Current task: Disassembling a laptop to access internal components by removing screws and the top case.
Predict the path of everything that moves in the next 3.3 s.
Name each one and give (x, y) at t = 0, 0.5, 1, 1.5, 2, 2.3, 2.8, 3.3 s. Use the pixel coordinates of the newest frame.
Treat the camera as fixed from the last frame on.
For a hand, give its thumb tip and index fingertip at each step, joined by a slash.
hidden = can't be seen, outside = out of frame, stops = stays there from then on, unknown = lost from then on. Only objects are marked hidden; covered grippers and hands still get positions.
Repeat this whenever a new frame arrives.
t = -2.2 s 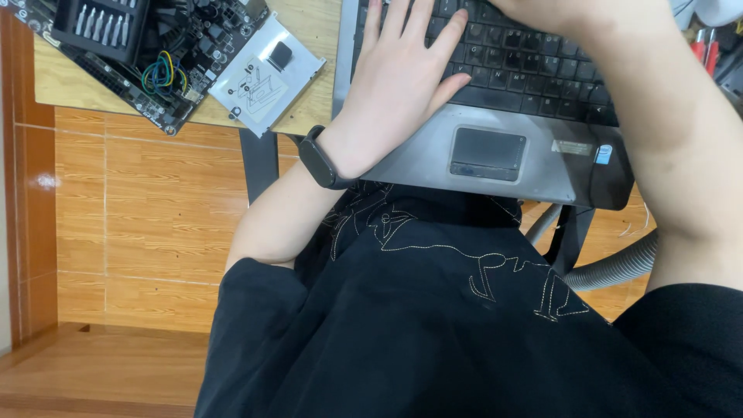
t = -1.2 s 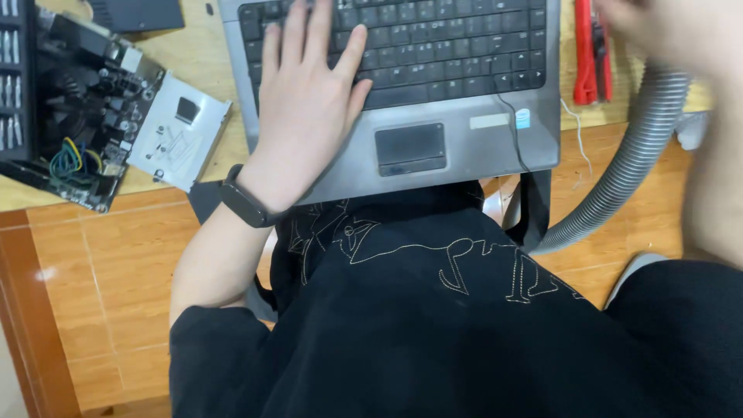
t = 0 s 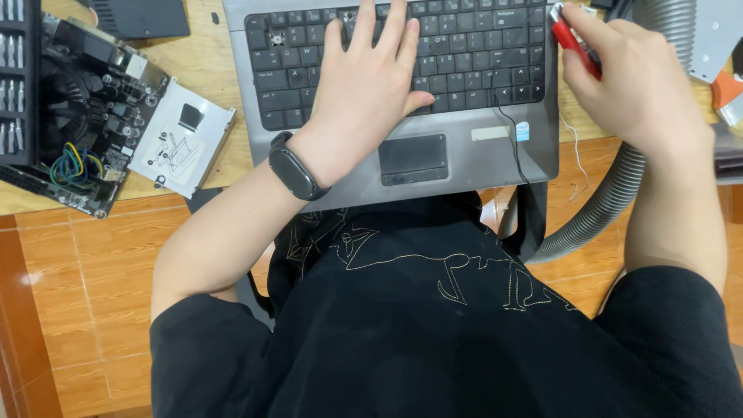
red-handled cutter tool: (575, 44) (573, 35) (564, 29) (599, 31) (589, 27) (563, 39) (600, 57) (432, 25)
left hand: (426, 99)/(409, 21) (429, 97)/(412, 17) (428, 94)/(411, 14) (430, 92)/(414, 10) (430, 91)/(415, 8) (426, 91)/(414, 12) (423, 92)/(408, 14) (407, 84)/(389, 19)
right hand: (570, 51)/(566, 5) (567, 41)/(550, 13) (559, 30)/(562, 8) (579, 40)/(590, 27) (570, 36)/(586, 26) (557, 39)/(563, 30) (575, 50)/(593, 20) (421, 50)/outside

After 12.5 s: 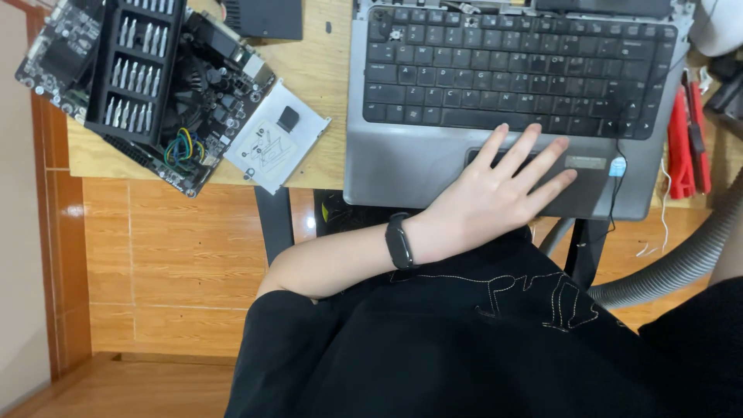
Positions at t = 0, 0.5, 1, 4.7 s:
black laptop keyboard: (518, 72) (518, 72) (518, 72) (521, 32)
left hand: (533, 200)/(572, 164) (535, 217)/(554, 154) (541, 195)/(548, 154) (502, 109)/(528, 67)

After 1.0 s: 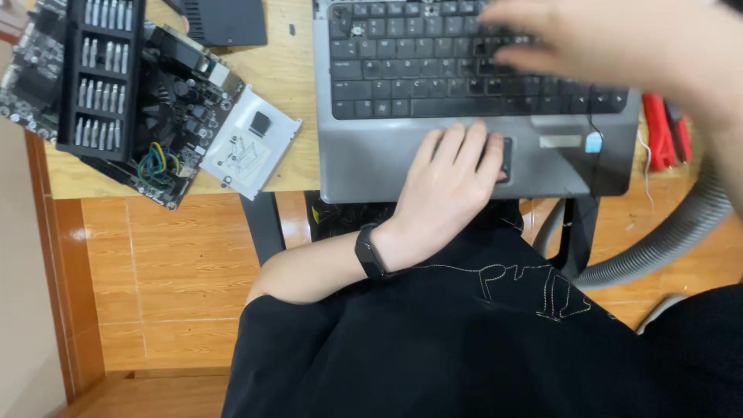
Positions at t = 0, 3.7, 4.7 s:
black laptop keyboard: (481, 58) (466, 22) (592, 29)
left hand: (498, 174)/(496, 133) (452, 96)/(467, 53) unknown
right hand: (507, 44)/(516, 24) (607, 61)/(606, 38) (486, 90)/(470, 66)

